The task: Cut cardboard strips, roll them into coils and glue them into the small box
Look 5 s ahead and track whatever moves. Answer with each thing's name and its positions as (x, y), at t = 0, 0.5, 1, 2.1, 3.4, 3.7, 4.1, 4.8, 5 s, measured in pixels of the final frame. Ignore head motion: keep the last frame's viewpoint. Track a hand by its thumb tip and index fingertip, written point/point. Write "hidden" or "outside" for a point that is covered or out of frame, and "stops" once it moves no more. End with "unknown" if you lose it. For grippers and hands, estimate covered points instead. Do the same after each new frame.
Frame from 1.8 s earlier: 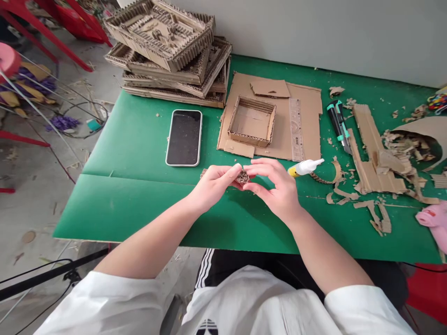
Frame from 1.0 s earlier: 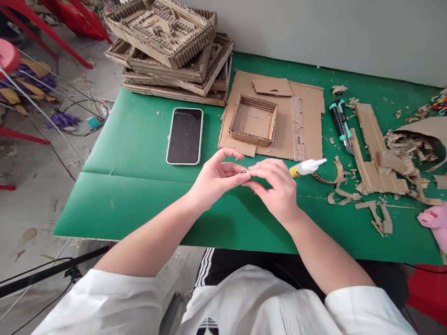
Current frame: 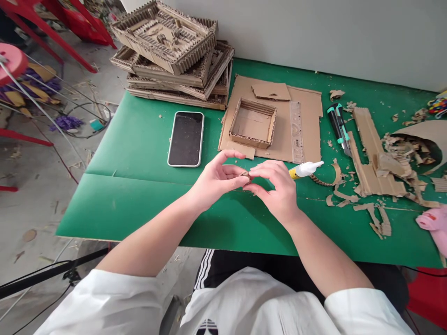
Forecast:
small rolled cardboard coil: (247, 177) (249, 181) (258, 176) (258, 175) (251, 175) (252, 176) (252, 174) (252, 179) (245, 168)
left hand: (249, 179)/(243, 159) (250, 183)/(245, 162) (224, 157)/(223, 135) (249, 175)/(247, 170) (254, 182)/(253, 168) (253, 183)/(255, 169) (251, 181)/(251, 167) (253, 186)/(258, 170) (244, 173)/(249, 160)
right hand: (244, 184)/(247, 177) (248, 186)/(248, 179) (250, 184)/(252, 167) (251, 182)/(254, 168) (254, 184)/(258, 174) (257, 182)/(257, 174) (258, 180)/(256, 171) (261, 179)/(258, 180) (262, 174)/(256, 171)

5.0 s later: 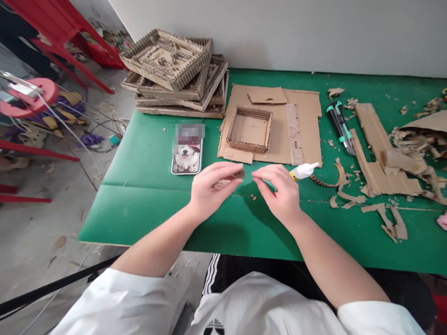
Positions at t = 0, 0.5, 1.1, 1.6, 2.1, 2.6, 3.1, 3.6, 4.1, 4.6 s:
small rolled cardboard coil: (239, 174) (208, 151) (233, 167) (253, 149) (252, 147) (252, 150) (255, 152) (254, 147) (253, 148) (250, 150)
small square cardboard box: (249, 129) (250, 130) (266, 148) stops
left hand: (239, 179)/(242, 166) (215, 154)/(208, 141) (244, 176)/(242, 160) (252, 152)/(260, 146) (254, 151)/(257, 145) (255, 151)/(256, 150) (255, 145)/(255, 151) (255, 140)/(261, 142) (255, 149)/(257, 148) (256, 155)/(256, 148)
right hand: (256, 179)/(250, 176) (266, 152)/(257, 149) (283, 173)/(274, 170) (308, 176)/(313, 164) (297, 178)/(306, 161) (296, 178)/(304, 163) stops

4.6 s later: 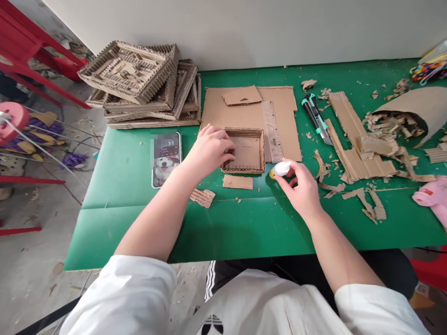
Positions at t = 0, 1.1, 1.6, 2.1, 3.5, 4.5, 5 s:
small rolled cardboard coil: (229, 154) (228, 154) (229, 153) (230, 151) (209, 147) hidden hidden
left hand: (235, 157)/(235, 150) (231, 154)/(234, 150) (235, 153)/(232, 153) (228, 143)/(229, 143) (206, 145)/(213, 140) (222, 155)/(229, 150) (222, 155)/(229, 146)
right hand: (277, 176)/(280, 161) (276, 176)/(280, 161) (275, 177)/(280, 162) (276, 176)/(280, 162) (235, 155)/(230, 159) (238, 153)/(231, 150) (235, 155)/(231, 160)

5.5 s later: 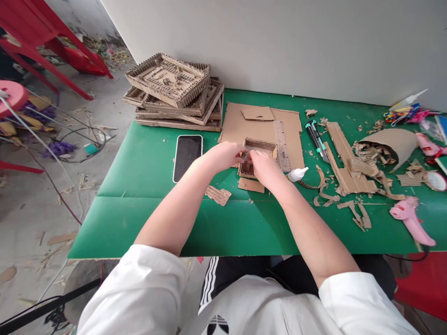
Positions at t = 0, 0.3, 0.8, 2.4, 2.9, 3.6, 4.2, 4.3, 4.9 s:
small rolled cardboard coil: hidden (243, 156) (231, 154) stops
small square cardboard box: (257, 159) (258, 160) (259, 158) (259, 159) (259, 159) (269, 157) stops
left hand: (242, 160)/(248, 156) (242, 160)/(246, 157) (239, 168)/(240, 173) (237, 172)/(245, 175) (241, 178)/(244, 176) (260, 176)/(257, 174) (301, 199)/(305, 193) (302, 202)/(305, 197) (306, 214)/(309, 210)
right hand: (256, 162)/(247, 160) (250, 163)/(247, 162) (253, 165)/(247, 167) (250, 164)/(245, 169) (249, 165)/(247, 171) (382, 197)/(374, 192) (411, 186)/(405, 181) (415, 188)/(411, 186) (397, 188)/(389, 185)

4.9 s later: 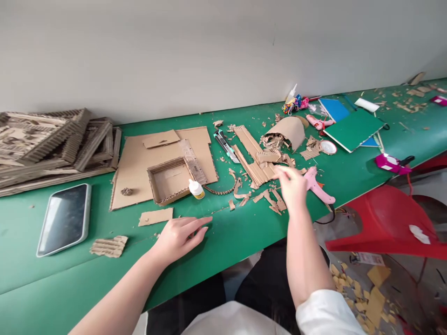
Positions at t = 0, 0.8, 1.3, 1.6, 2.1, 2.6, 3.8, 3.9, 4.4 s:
short rectangular cardboard strip: (156, 217) (156, 217) (156, 217) (160, 215) (210, 207) (221, 202) (209, 225) (208, 227) (217, 227)
curled corrugated cardboard scrap: (270, 157) (252, 165) (250, 172) (266, 172) (296, 173) hidden hidden hidden hidden
left hand: (203, 228)/(211, 221) (214, 247)/(217, 238) (140, 234)/(144, 221) (150, 221)/(157, 214) (209, 214)/(205, 221) (221, 211)/(217, 213) (212, 222)/(212, 221) (212, 225)/(212, 220) (220, 235)/(220, 225)
right hand: (277, 169)/(275, 168) (236, 180)/(238, 177) (243, 174)/(243, 170) (263, 165)/(263, 161) (296, 163)/(294, 160) (231, 187)/(226, 183) (243, 184)/(241, 184) (259, 177)/(257, 176) (318, 169)/(313, 169)

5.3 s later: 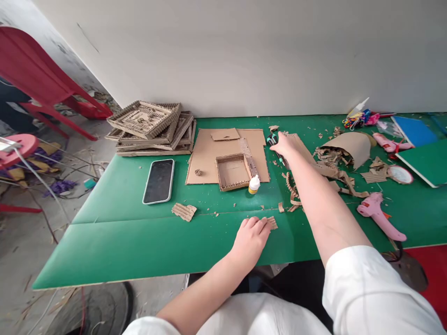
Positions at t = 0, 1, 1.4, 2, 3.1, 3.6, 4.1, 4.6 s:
short rectangular cardboard strip: (269, 224) (272, 223) (270, 223) (267, 225) hidden hidden hidden (241, 208)
black and teal utility knife: (277, 146) (316, 250) (301, 252) (335, 270) (303, 214) stops
left hand: (267, 230)/(270, 225) (268, 230)/(273, 226) (268, 231)/(272, 227) (263, 231)/(267, 226) (258, 209)/(258, 205) (258, 210)/(258, 206) (258, 209)/(258, 206) (282, 213)/(276, 193)
right hand: (266, 146)/(273, 138) (312, 248)/(306, 251) (292, 250)/(289, 252) (320, 258)/(320, 264) (287, 211)/(284, 200) (347, 184)/(344, 182) (334, 172)/(329, 172) (289, 196)/(286, 203)

